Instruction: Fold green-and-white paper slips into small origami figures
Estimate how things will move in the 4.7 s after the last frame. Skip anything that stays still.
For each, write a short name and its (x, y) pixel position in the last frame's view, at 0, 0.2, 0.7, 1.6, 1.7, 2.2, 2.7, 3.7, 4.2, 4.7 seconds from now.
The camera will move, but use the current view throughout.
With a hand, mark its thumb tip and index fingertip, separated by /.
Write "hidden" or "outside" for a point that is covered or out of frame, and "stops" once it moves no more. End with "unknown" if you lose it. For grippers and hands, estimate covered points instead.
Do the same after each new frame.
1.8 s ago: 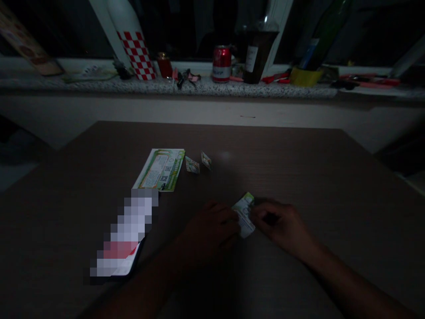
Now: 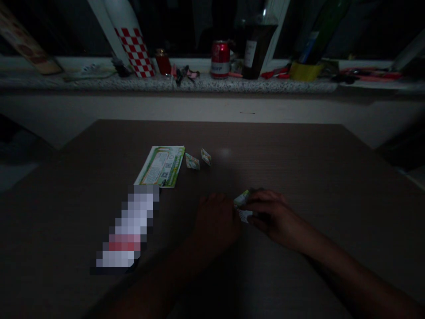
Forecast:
green-and-white printed paper slip: (242, 207) (241, 208) (240, 209) (247, 210) (247, 212) (253, 213) (251, 212) (242, 210) stops
left hand: (235, 211)/(232, 214) (243, 217)/(231, 212) (222, 214)/(219, 213) (246, 219)/(244, 221) (247, 220)/(246, 223) (247, 221)/(245, 223) (226, 207)/(225, 208) (236, 220)/(238, 219) stops
right hand: (252, 218)/(239, 209) (252, 220)/(237, 212) (254, 221)/(236, 210) (257, 221)/(250, 221) (256, 223)/(249, 224) (258, 228)/(252, 230) (272, 214)/(269, 214) (253, 225)/(246, 217) (253, 226)/(246, 217) (255, 222)/(247, 219)

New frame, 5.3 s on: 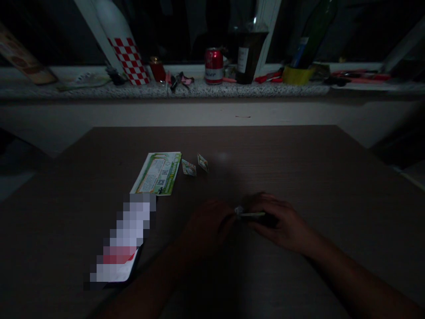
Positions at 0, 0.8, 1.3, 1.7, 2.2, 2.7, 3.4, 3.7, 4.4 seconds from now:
green-and-white printed paper slip: (240, 213) (242, 202) (246, 204) (236, 196) (239, 201) (244, 197) (243, 216) (239, 221) (239, 219)
left hand: (234, 218)/(237, 219) (241, 214)/(239, 216) (244, 218)/(242, 219) (240, 211)/(238, 212) (244, 211)/(246, 207) (224, 197)/(231, 198) (237, 230)/(243, 225) (234, 235)/(238, 222) (233, 231)/(236, 228)
right hand: (252, 222)/(248, 218) (245, 214)/(250, 217) (255, 206)/(257, 209) (253, 205)/(252, 206) (245, 214)/(253, 221) (251, 212)/(261, 219) (253, 225)/(247, 223) (251, 234)/(244, 227) (251, 224)/(248, 227)

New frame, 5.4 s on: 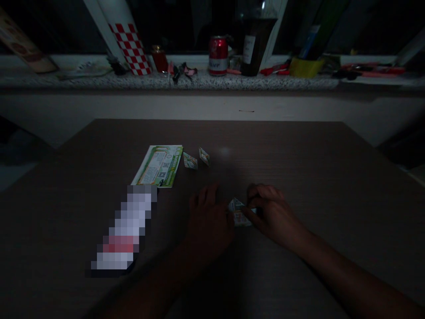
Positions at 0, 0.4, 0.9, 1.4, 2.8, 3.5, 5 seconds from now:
green-and-white printed paper slip: (240, 214) (239, 213) (239, 213) (237, 215) (235, 208) (249, 205) (246, 203)
left hand: (230, 213)/(228, 211) (235, 214)/(231, 207) (235, 214)/(229, 211) (217, 217)/(216, 215) (243, 211)/(240, 213) (235, 204)/(236, 202) (232, 201)/(233, 207)

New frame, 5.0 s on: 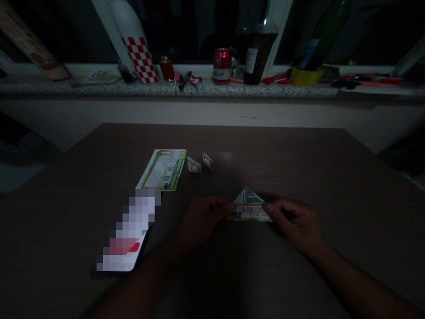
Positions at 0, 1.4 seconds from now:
green-and-white printed paper slip: (249, 207) (245, 218)
left hand: (236, 205)/(236, 212) (243, 220)/(239, 215)
right hand: (265, 206)/(271, 221) (255, 226)/(251, 223)

